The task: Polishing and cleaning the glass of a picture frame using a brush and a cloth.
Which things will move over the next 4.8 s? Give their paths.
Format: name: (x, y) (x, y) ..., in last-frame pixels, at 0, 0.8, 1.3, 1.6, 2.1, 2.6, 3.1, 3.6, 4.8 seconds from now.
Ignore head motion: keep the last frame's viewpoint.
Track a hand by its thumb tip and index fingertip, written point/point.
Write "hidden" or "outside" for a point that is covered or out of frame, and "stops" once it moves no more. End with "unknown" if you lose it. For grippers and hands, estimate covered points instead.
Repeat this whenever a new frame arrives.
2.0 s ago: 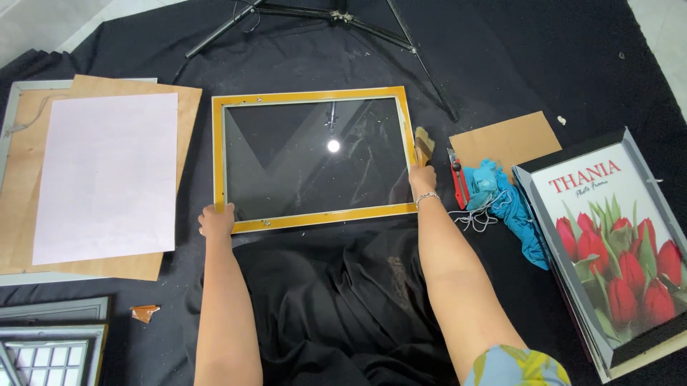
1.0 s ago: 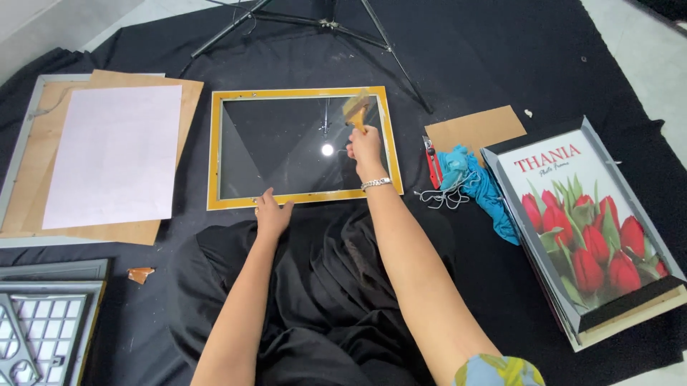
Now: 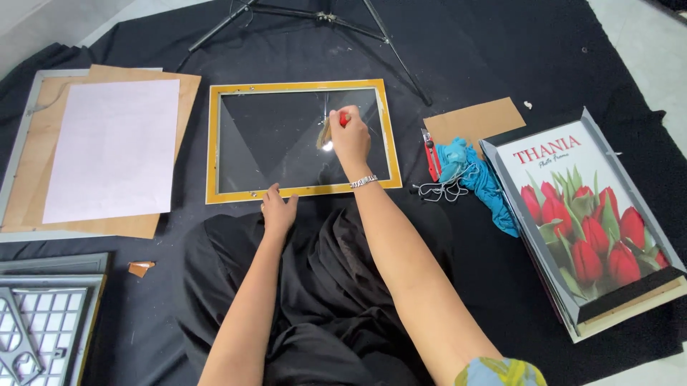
wooden paintbrush with red handle tip: (332, 129) (330, 119) (362, 129) (308, 153) (294, 140) (376, 122) (316, 151) (284, 145) (358, 150)
left hand: (296, 195)/(277, 187) (199, 150)/(184, 148) (205, 164)/(193, 163) (205, 168)/(196, 169) (205, 167)/(197, 168) (211, 171)/(205, 173) (219, 169)/(210, 172) (220, 170)/(210, 172) (225, 170)/(213, 173)
right hand: (332, 110)/(338, 117) (325, 118)/(332, 120) (361, 125)/(365, 129) (305, 150)/(313, 150) (296, 140)/(297, 140) (371, 121)/(375, 124) (314, 148)/(323, 145) (292, 145)/(291, 144) (340, 144)/(348, 145)

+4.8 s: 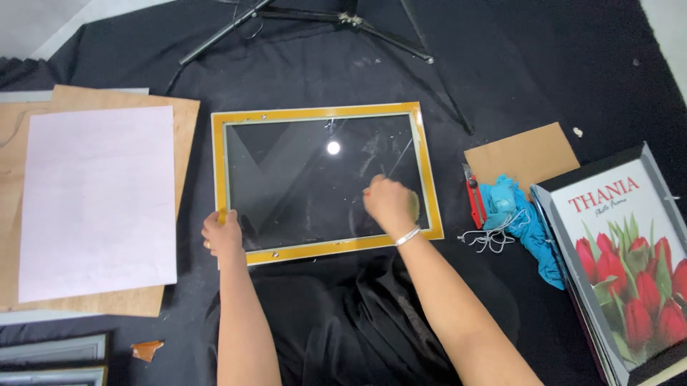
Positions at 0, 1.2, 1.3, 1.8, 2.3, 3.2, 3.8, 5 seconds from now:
wooden paintbrush with red handle tip: (393, 199) (276, 206) (324, 187) (351, 153) (267, 151) (235, 146) (374, 123) (384, 118)
left hand: (232, 214)/(217, 215) (194, 209)/(187, 213) (199, 207)/(192, 210) (222, 204)/(210, 206) (227, 202)/(215, 205) (226, 204)/(214, 207) (228, 205)/(216, 208) (229, 201)/(217, 202)
right hand: (372, 194)/(380, 192) (292, 192)/(289, 192) (341, 169)/(341, 171) (349, 150)/(354, 153) (276, 137)/(278, 138) (224, 143)/(232, 143) (389, 111)/(390, 118) (402, 100)/(409, 107)

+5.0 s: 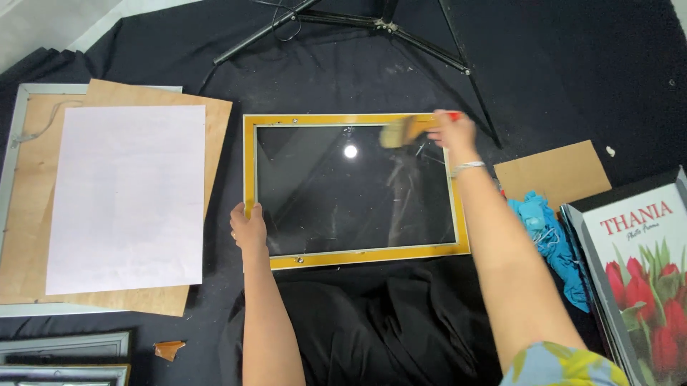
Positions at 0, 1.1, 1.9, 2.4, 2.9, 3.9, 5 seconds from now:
wooden paintbrush with red handle tip: (416, 127) (279, 128) (354, 168) (320, 188) (463, 187) (357, 217) (340, 227)
left hand: (256, 206)/(243, 206) (259, 202)/(247, 203) (243, 209)/(233, 210) (221, 218)/(214, 217) (241, 233)/(230, 229) (320, 229)/(330, 227) (317, 229)/(335, 233)
right hand: (438, 110)/(444, 117) (289, 115)/(290, 113) (350, 163)/(358, 161) (329, 174)/(330, 171) (470, 172)/(473, 177) (356, 237)/(350, 229) (339, 244)/(341, 233)

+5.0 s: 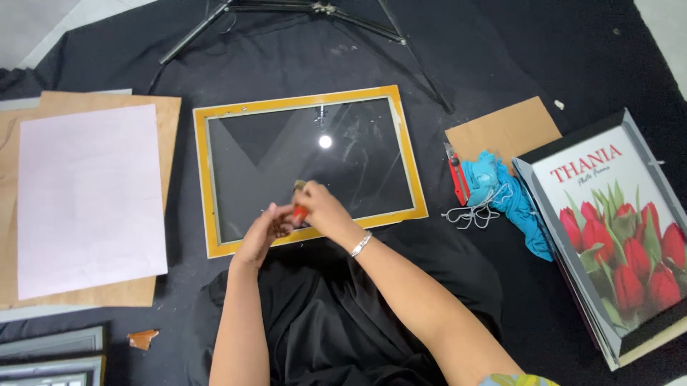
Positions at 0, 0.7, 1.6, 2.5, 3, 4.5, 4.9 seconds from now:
wooden paintbrush with red handle tip: (299, 200) (354, 182) (343, 190) (400, 168) (413, 150) (407, 164) (383, 167)
left hand: (273, 202)/(295, 206) (161, 224)/(183, 210) (154, 233)/(174, 216) (165, 221)/(191, 211) (167, 218)/(195, 210) (173, 215)/(204, 206) (173, 213)/(205, 205)
right hand: (300, 216)/(300, 206) (339, 188)/(341, 180) (337, 182)/(340, 179) (392, 162)/(391, 158) (406, 149)/(407, 145) (410, 148)/(409, 149) (382, 163)/(385, 166)

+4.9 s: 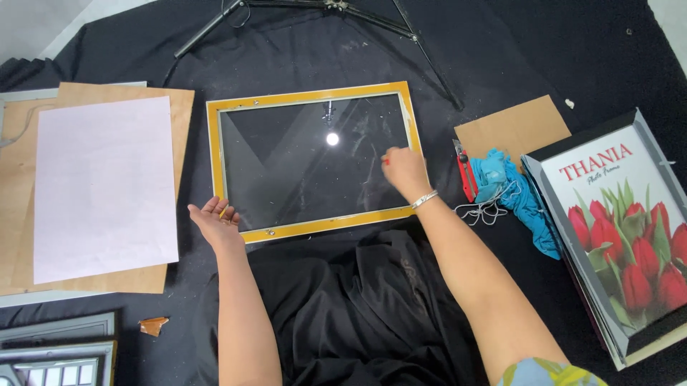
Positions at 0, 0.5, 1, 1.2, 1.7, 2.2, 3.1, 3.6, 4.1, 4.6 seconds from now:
wooden paintbrush with red handle tip: (390, 164) (382, 166) (243, 211) (230, 213) (423, 151) (273, 168) (403, 104) (205, 135) (353, 97) (423, 78)
left hand: (185, 204)/(215, 198) (184, 203)/(217, 195) (159, 218)/(180, 207) (159, 221)/(178, 211) (172, 216)/(195, 207) (180, 208)/(205, 200) (197, 193)/(225, 190) (205, 190)/(232, 188) stops
right hand: (389, 159)/(392, 163) (376, 163)/(381, 166) (232, 209)/(237, 209) (228, 207)/(229, 208) (414, 149)/(419, 154) (264, 160)/(272, 165) (399, 98)/(402, 99) (203, 120)/(207, 124) (363, 82)/(365, 83) (419, 68)/(423, 69)

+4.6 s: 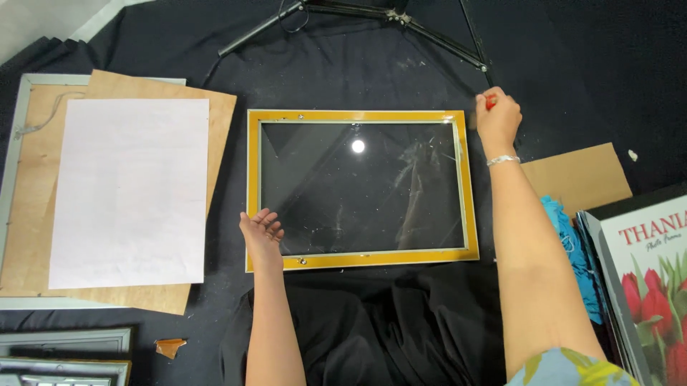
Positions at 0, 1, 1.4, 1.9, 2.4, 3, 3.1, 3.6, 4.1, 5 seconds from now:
wooden paintbrush with red handle tip: (483, 109) (334, 132) (256, 98) (276, 199) (303, 239) (497, 209) (467, 212) (451, 215) (443, 148) (495, 150)
left hand: (239, 212)/(267, 210) (243, 208)/(270, 207) (235, 211)/(261, 209) (209, 225)/(230, 216) (204, 234)/(224, 224) (231, 223)/(250, 220) (231, 221)/(250, 219) (234, 220)/(253, 218) (236, 217)/(258, 216) (242, 217)/(263, 217)
right hand: (480, 97)/(485, 100) (332, 139)/(333, 134) (252, 98)/(256, 91) (277, 200)/(276, 199) (310, 236)/(310, 227) (489, 197)/(501, 197) (466, 195)/(486, 185) (445, 198)/(449, 197) (437, 125)/(443, 124) (493, 170)/(490, 163)

